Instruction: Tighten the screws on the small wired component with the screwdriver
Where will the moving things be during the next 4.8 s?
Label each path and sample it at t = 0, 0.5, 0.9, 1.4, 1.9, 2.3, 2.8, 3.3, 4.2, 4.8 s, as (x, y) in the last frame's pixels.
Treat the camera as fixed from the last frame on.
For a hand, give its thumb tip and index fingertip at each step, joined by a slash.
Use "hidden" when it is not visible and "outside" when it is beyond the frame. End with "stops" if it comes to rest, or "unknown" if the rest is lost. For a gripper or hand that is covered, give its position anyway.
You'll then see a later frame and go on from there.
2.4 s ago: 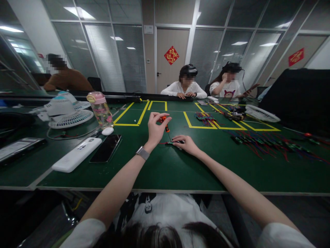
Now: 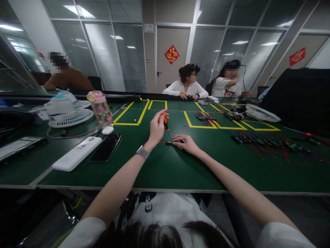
left hand: (163, 115)/(168, 110) (173, 118)/(172, 115) (165, 116)/(169, 111) (171, 118)/(172, 114) (170, 117)/(171, 115) (167, 116)/(169, 112) (170, 117)/(171, 113) (165, 115)/(167, 110) (167, 115)/(170, 114) (168, 116)/(169, 112)

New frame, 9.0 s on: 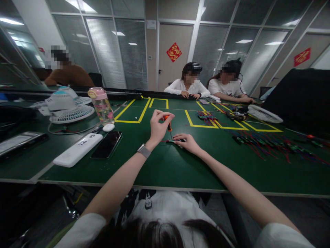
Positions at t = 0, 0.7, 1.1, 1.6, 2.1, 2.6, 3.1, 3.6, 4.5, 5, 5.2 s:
left hand: (173, 115)/(172, 116) (171, 115)/(173, 110) (173, 115)/(174, 113) (167, 113)/(172, 111) (165, 113)/(170, 110) (164, 113)/(169, 110) (164, 113)/(170, 110) (165, 113)/(170, 109) (165, 112)/(171, 111) (164, 113)/(170, 109) (170, 114)/(171, 112)

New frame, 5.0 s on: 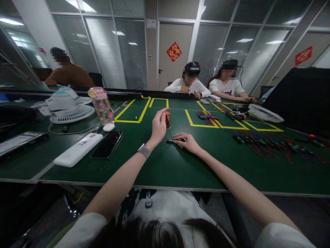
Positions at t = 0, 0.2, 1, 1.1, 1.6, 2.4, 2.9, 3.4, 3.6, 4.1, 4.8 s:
left hand: (164, 112)/(170, 109) (170, 114)/(172, 112) (173, 115)/(174, 113) (172, 115)/(173, 113) (174, 116)/(175, 111) (173, 116)/(174, 113) (167, 113)/(172, 111) (171, 114)/(171, 115) (165, 112)/(169, 108) (171, 114)/(171, 113) (173, 115)/(173, 112)

